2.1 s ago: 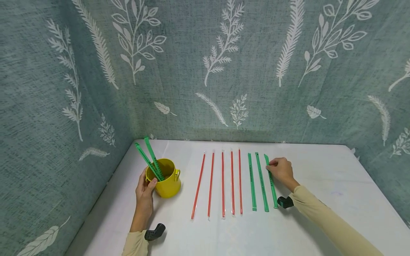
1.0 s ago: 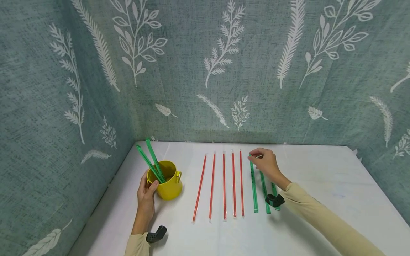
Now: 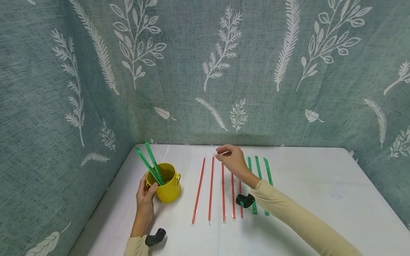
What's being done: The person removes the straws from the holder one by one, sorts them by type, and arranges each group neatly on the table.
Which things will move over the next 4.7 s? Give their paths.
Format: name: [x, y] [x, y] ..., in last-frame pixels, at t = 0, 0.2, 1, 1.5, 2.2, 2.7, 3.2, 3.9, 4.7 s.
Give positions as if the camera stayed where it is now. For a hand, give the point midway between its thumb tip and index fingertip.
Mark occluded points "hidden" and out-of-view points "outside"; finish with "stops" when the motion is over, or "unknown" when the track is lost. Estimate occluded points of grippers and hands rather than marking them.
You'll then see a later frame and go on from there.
green wrapped straw: [155, 164] [155, 164] [155, 164] [155, 164] [155, 164] [155, 164] [155, 164] [162, 157] [172, 147]
right hand: [210, 153] [203, 153] [184, 150] [172, 151] [158, 153] [149, 156] [149, 157] [154, 148] [167, 135]

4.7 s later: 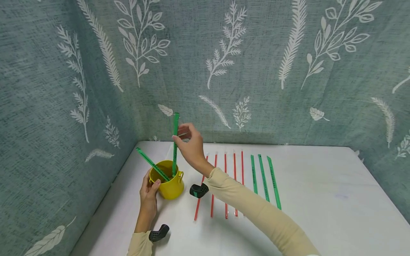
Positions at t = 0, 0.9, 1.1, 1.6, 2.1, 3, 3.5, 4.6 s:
green wrapped straw: [176, 144] [195, 139] [200, 140] [210, 142] [218, 145] [240, 154] [249, 159] [270, 171]
right hand: [171, 132] [192, 126] [197, 127] [207, 128] [215, 130] [238, 136] [246, 141] [262, 150]

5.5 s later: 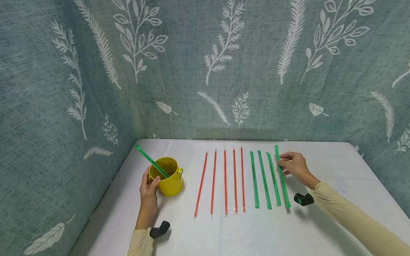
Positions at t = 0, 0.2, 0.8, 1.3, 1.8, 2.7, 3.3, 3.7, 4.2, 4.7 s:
right hand: [272, 158] [273, 160] [272, 163] [273, 164] [269, 158] [240, 152] [220, 149] [212, 147] [200, 146] [186, 145]

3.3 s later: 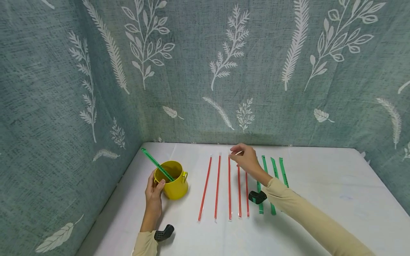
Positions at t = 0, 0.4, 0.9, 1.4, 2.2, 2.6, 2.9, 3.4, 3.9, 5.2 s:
green wrapped straw: [159, 166] [159, 166] [159, 166] [159, 166] [159, 166] [159, 166] [158, 168] [157, 169] [159, 167] [172, 146]
right hand: [225, 153] [217, 151] [205, 150] [191, 149] [161, 155] [155, 163] [154, 168] [154, 169] [155, 166] [166, 142]

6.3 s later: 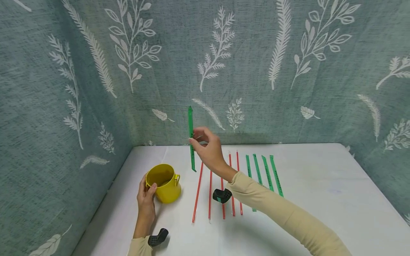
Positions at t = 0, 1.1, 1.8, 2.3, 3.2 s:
green wrapped straw: [192, 139] [221, 149] [235, 153] [245, 156] [269, 165]
right hand: [186, 136] [214, 142] [228, 145] [238, 146] [259, 150]

